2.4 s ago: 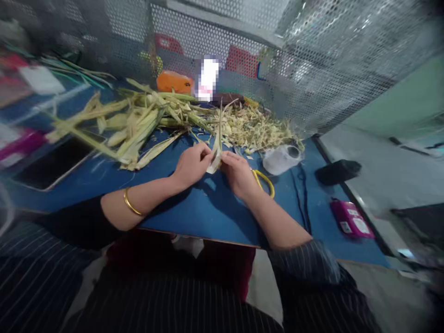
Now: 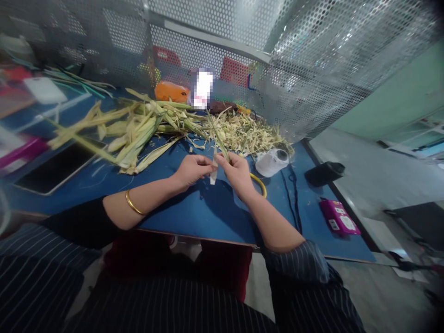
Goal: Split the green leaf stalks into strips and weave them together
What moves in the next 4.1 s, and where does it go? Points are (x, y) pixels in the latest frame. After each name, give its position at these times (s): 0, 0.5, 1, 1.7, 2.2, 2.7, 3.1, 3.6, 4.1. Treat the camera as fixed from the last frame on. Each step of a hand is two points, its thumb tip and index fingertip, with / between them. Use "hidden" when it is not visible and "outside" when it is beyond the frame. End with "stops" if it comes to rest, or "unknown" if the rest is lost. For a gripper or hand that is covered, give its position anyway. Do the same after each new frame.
thin pale green leaf strips: (216, 157) (208, 154) (198, 149) (193, 149) (191, 147) (200, 143) (190, 139) (180, 134) (200, 140)
left hand: (218, 169)/(213, 171) (217, 153)/(222, 160) (203, 141)/(208, 151) (191, 134)/(193, 141) (181, 128)/(191, 132) (217, 155)/(215, 163) (207, 146)/(208, 154) (195, 137)/(196, 146) (210, 146)/(206, 157)
right hand: (217, 157)/(216, 163) (204, 169)/(205, 177) (203, 169)/(204, 178) (205, 167)/(208, 179) (208, 166)/(210, 179) (212, 161)/(214, 176) (211, 163)/(213, 178) (226, 152)/(221, 176) (210, 163)/(207, 169)

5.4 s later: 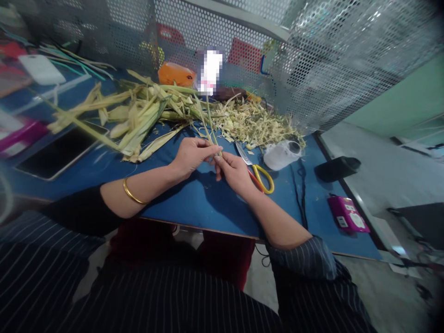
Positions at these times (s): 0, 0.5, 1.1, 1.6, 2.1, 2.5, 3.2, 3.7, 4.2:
thin pale green leaf strips: (210, 136) (243, 123) (205, 146) (202, 150) (203, 148) (202, 151) (211, 166) stops
long yellow-green leaf stalk: (89, 130) (89, 130) (89, 130) (121, 120) (158, 109) (192, 98) (210, 126) (214, 132) (221, 138)
left hand: (224, 147)/(217, 156) (149, 76)/(163, 83) (101, 139)/(92, 146) unknown
right hand: (214, 155)/(213, 167) (245, 140)/(238, 153) (224, 163)/(226, 168) (221, 165)/(225, 169) (221, 161)/(223, 167) (215, 167)/(220, 168) (217, 156)/(217, 162) (223, 151)/(226, 162) (228, 148)/(229, 159)

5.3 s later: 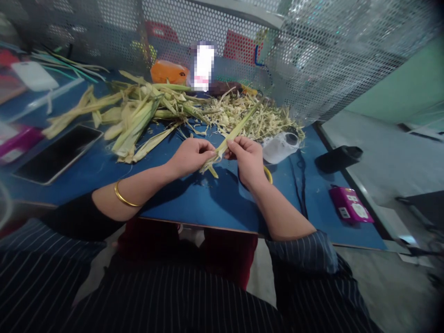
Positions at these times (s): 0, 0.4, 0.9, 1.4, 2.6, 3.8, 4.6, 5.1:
long yellow-green leaf stalk: (232, 135) (233, 134) (219, 138) (217, 140) (208, 158) (212, 135) (210, 126) (212, 126)
left hand: (217, 155)/(214, 159) (218, 146)/(213, 154) (221, 150)/(209, 149) (216, 147)/(218, 139) (213, 159)/(208, 163) (217, 143)/(210, 141) (215, 140)/(214, 134) (218, 146)/(219, 143)
right hand: (227, 139)/(231, 150) (228, 140)/(229, 147) (214, 152)/(221, 162) (218, 149)/(223, 156) (213, 157)/(222, 163) (220, 149)/(219, 149) (227, 148)/(228, 144) (220, 148)/(225, 150)

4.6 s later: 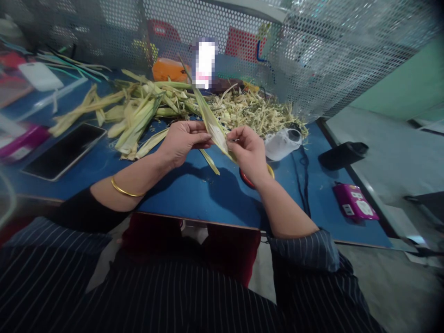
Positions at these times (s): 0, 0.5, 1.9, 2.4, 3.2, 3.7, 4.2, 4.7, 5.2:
long yellow-green leaf stalk: (211, 122) (213, 122) (204, 136) (209, 136) (218, 131) (219, 131) (225, 123) (214, 111) (216, 118)
left hand: (216, 136)/(215, 131) (219, 142)/(220, 139) (206, 140)/(208, 138) (211, 143)/(213, 140) (219, 136)/(213, 141) (226, 157)/(218, 150) (224, 161)/(225, 158) (217, 150)/(214, 148) (220, 149)/(213, 150)
right hand: (228, 145)/(229, 140) (221, 144)/(226, 147) (252, 123)/(244, 129) (253, 132)/(253, 132) (223, 144)/(226, 150) (227, 142)/(228, 148) (224, 138)/(227, 146) (213, 149)/(222, 153) (216, 154)/(220, 157)

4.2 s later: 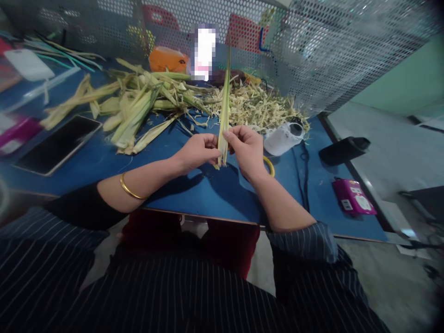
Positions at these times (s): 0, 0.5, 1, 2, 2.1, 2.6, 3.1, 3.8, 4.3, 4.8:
long yellow-green leaf stalk: (225, 116) (214, 102) (215, 110) (230, 118) (233, 120) (231, 117) (213, 119) (211, 124) (211, 130) (210, 132)
narrow green leaf strip: hidden hidden hidden hidden hidden hidden hidden (258, 123) (282, 111) (333, 91)
left hand: (224, 156)/(225, 152) (216, 144)/(213, 142) (220, 142)/(212, 144) (220, 147)/(215, 147) (221, 150)/(216, 150) (218, 145)/(215, 144) (220, 129)/(212, 137) (214, 132)/(209, 138) (214, 139)/(210, 143) (211, 137)/(207, 142)
right hand: (224, 131)/(227, 140) (213, 143)/(222, 147) (215, 148)/(219, 151) (221, 134)/(226, 142) (220, 134)/(227, 144) (240, 125)/(243, 137) (216, 146)/(220, 155) (260, 116)/(258, 135) (286, 105)/(276, 125) (338, 93)/(338, 114)

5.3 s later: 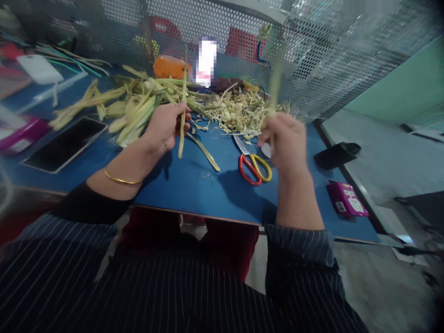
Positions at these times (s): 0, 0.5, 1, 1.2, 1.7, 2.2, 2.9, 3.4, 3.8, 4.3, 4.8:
long yellow-green leaf stalk: (184, 106) (192, 115) (214, 123) (215, 123) stops
narrow green leaf strip: (275, 88) (213, 127) (219, 125) (219, 127) (222, 134) (231, 120) (229, 114) (227, 116) (229, 111) (229, 115) (229, 116)
left hand: (190, 106)/(188, 112) (197, 109)/(195, 114) (220, 130)/(214, 134) (219, 131)/(214, 134) (222, 130)/(218, 133) (224, 142)/(216, 144) (224, 142)/(216, 147) (219, 146)/(215, 149) (224, 143)/(217, 147) (223, 139)/(215, 141) (222, 142)/(216, 143)
right hand: (272, 118)/(270, 129) (222, 141)/(226, 150) (208, 149)/(215, 152) (210, 150)/(214, 152) (212, 149)/(216, 153) (219, 143)/(225, 148) (221, 144)/(226, 151) (222, 149)/(225, 155) (223, 146)/(226, 152) (219, 142)/(223, 148) (219, 142)/(225, 149)

